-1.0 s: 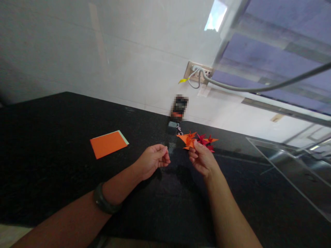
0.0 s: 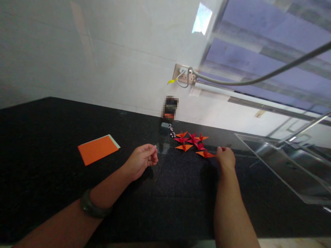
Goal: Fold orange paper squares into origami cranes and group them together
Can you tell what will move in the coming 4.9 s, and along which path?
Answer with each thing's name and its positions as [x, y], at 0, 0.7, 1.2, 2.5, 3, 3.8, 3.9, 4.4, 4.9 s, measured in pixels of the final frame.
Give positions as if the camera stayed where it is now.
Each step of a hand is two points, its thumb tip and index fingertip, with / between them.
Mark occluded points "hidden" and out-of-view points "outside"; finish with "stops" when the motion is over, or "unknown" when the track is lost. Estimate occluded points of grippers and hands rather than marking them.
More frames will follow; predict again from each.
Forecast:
orange paper square: [97, 149] [97, 149] [96, 149] [94, 154] [93, 155] [92, 156] [93, 156] [94, 155] [90, 158]
left hand: [157, 147]/[155, 152] [121, 159]/[115, 140] [113, 154]/[107, 151] [103, 149]/[96, 157] [102, 161]/[98, 159] [101, 156]/[97, 162] [101, 156]/[98, 162] [99, 156]/[94, 161] [98, 161]/[92, 159]
right hand: [218, 147]/[217, 148] [169, 151]/[168, 154] [168, 152]/[167, 155] [167, 153]/[167, 157] stops

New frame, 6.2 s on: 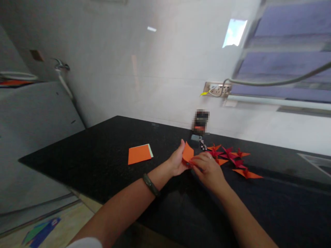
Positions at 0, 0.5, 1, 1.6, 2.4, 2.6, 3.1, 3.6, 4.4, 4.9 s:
orange paper square: [188, 154] [189, 161] [191, 162] [191, 158] [189, 152] [191, 153] [192, 156] [193, 157] [192, 164] [191, 161]
left hand: [182, 140]/[195, 147] [185, 146]/[199, 156] [183, 144]/[193, 152] [190, 152]/[186, 151] [189, 152]/[186, 150] [190, 154]/[187, 152] [191, 156]/[188, 155] [192, 156]/[189, 156] [190, 159]/[191, 157] [190, 158]/[190, 160]
right hand: [193, 164]/[190, 164] [190, 164]/[192, 157] [195, 159]/[197, 162] [195, 158]/[197, 160] [198, 155]/[202, 157] [200, 154]/[201, 156] [202, 152]/[205, 155] [203, 152]/[205, 156] [198, 157]/[197, 160] [196, 155]/[198, 154]

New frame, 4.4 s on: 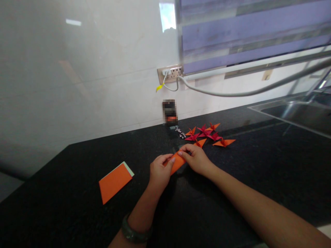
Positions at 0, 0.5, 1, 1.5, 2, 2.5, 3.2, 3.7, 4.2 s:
right hand: [180, 153]/[180, 156] [176, 153]/[178, 149] [175, 157]/[180, 161] [176, 154]/[182, 160] [175, 155]/[182, 161] [174, 158]/[180, 160] [174, 161]/[176, 161] [177, 156]/[181, 159] [181, 156]/[181, 159]

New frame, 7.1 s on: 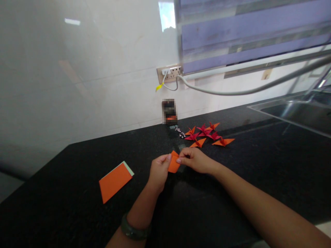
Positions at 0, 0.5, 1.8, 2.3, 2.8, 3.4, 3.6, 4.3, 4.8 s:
orange paper square: [174, 162] [177, 160] [178, 164] [175, 162] [177, 163] [175, 162] [175, 161] [176, 159] [181, 166]
left hand: [173, 155]/[177, 156] [174, 156]/[177, 157] [176, 158]/[178, 159] [173, 157]/[175, 158] [175, 158]/[177, 158] [173, 156]/[175, 158] [172, 155]/[174, 157] [172, 156]/[175, 158] [178, 160]/[178, 162]
right hand: [177, 160]/[182, 163] [179, 154]/[181, 157] [179, 157]/[182, 161] [178, 163]/[182, 162] [178, 157]/[180, 159] [181, 158]/[179, 163] [181, 154]/[181, 158] [177, 153]/[181, 157] [179, 156]/[181, 160]

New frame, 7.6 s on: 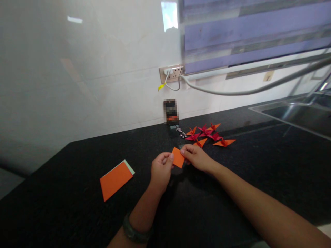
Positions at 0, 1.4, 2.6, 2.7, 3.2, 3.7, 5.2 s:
orange paper square: [178, 158] [180, 165] [175, 168] [175, 170] [174, 168] [175, 167] [174, 162]
left hand: [173, 154]/[174, 156] [178, 159]/[180, 160] [174, 156]/[175, 160] [177, 158]/[176, 163] [175, 156]/[175, 160] [176, 157]/[175, 161] [172, 154]/[171, 158]
right hand: [179, 151]/[183, 157] [181, 153]/[179, 154] [184, 163]/[176, 164] [184, 164]/[176, 166] [177, 160]/[180, 164] [179, 162]/[182, 164] [179, 156]/[181, 158]

